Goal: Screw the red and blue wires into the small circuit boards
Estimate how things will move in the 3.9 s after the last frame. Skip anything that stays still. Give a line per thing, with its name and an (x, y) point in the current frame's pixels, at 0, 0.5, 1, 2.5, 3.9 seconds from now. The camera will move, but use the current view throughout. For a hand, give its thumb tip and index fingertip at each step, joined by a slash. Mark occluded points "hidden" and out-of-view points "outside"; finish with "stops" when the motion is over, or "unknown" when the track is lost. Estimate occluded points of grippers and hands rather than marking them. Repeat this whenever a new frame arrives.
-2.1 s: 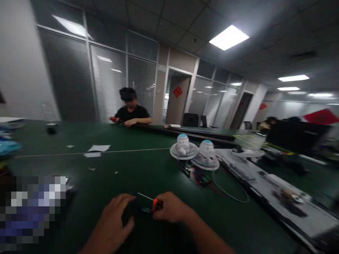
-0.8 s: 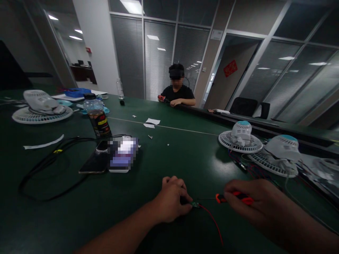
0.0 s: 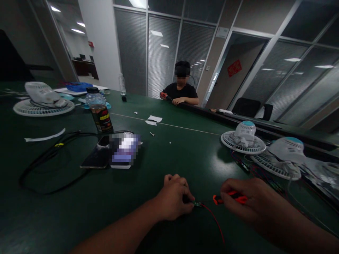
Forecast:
orange and black screwdriver: (218, 200) (217, 199) (205, 193) (206, 194) (210, 193)
right hand: (222, 195)/(225, 208) (221, 195)/(223, 205) (213, 196)/(206, 196) (203, 183)/(205, 185) (205, 175)/(203, 172)

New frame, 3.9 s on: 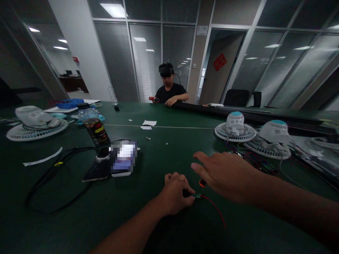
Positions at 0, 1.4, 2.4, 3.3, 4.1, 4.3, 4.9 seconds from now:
right hand: (196, 167)/(196, 165) (202, 173)/(199, 166) (200, 168)/(201, 173) (200, 169)/(205, 177) (201, 173)/(199, 169) (203, 172)/(198, 165) (201, 173)/(201, 173)

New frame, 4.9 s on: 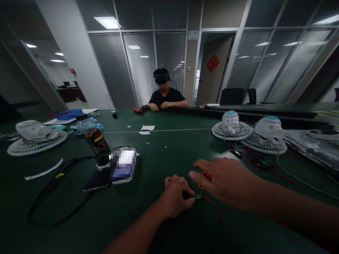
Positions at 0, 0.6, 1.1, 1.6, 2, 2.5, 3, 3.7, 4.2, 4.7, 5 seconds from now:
orange and black screwdriver: (202, 184) (203, 183) (204, 184) (203, 185) (203, 185) (203, 185) (204, 184) (207, 181) stops
right hand: (196, 174)/(198, 174) (201, 174)/(193, 162) (200, 171)/(198, 168) (196, 172)/(196, 166) (196, 172)/(197, 170) (198, 173)/(199, 174) (200, 173)/(195, 168) (202, 176)/(198, 167) (199, 178)/(195, 165) (200, 174)/(197, 170) (203, 176)/(195, 163)

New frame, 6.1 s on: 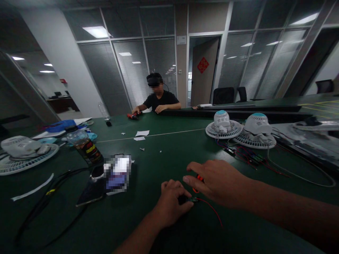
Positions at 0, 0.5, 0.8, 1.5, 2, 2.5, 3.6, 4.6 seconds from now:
orange and black screwdriver: (198, 185) (226, 171) (211, 196) (201, 193) (201, 196) (203, 196) (209, 172) (204, 184)
small green circuit board with red wire: (193, 200) (193, 198) (194, 198) (196, 195) hidden hidden (190, 176) (183, 171)
left hand: (192, 206)/(191, 199) (192, 203)/(193, 198) (192, 201)/(193, 197) (194, 198)/(194, 196) (196, 199)/(198, 199) (197, 198)/(198, 197) (189, 181)/(190, 174) (182, 176)/(184, 170)
right hand: (188, 178)/(190, 175) (233, 177)/(228, 176) (209, 204)/(204, 202) (203, 198)/(199, 199) (205, 201)/(199, 200) (206, 201)/(201, 202) (207, 174)/(202, 172) (206, 187)/(198, 182)

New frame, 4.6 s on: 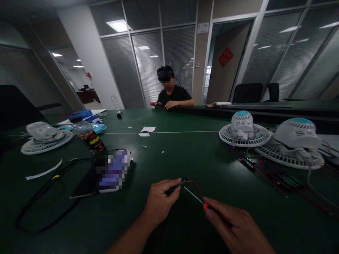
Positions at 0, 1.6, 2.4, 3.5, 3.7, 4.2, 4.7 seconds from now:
orange and black screwdriver: (206, 207) hidden (207, 199) (208, 200) stops

